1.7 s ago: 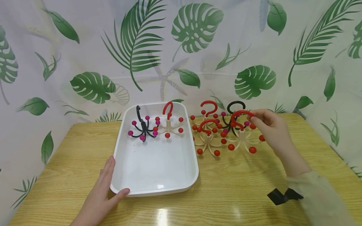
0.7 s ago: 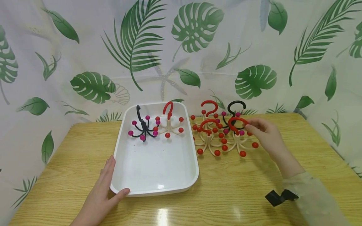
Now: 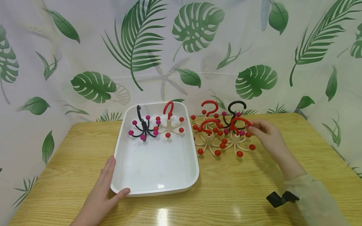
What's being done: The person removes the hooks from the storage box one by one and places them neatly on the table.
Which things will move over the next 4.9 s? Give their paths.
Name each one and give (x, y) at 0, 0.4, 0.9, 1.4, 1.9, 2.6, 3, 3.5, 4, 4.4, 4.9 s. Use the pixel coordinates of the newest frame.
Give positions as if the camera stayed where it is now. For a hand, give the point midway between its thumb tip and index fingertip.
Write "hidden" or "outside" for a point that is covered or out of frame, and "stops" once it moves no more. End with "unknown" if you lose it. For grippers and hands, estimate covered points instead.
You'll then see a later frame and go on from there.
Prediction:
right hand: (248, 125) (249, 125) (249, 118) (225, 108) (187, 110) (153, 114) (149, 113) (148, 116) (147, 118) (145, 118) (155, 120)

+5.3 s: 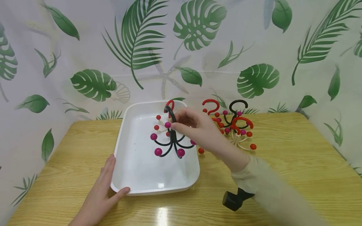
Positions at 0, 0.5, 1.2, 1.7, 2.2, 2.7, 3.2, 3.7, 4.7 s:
black claw hanger with magenta tips: (173, 134) (205, 143) (240, 148) (247, 150) (249, 151) (251, 154) stops
right hand: (179, 124) (212, 131) (247, 136) (257, 137) (261, 136) (263, 136) (261, 138) stops

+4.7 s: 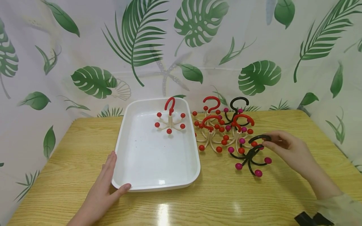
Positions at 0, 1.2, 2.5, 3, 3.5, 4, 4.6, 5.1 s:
beige claw hanger with red hook: (170, 118) (170, 118) (170, 118) (170, 118) (168, 123) (166, 127) (186, 140) (212, 148)
right hand: (261, 137) (213, 118) (176, 100) (175, 101) (174, 107) (174, 109) (194, 118) (219, 126)

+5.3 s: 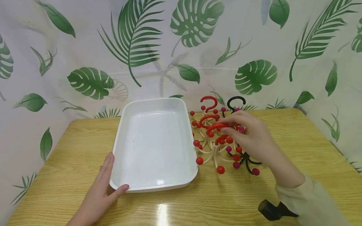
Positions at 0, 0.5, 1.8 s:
beige claw hanger with red hook: (215, 148) (219, 154) (215, 160)
right hand: (222, 126) (225, 132) (224, 140)

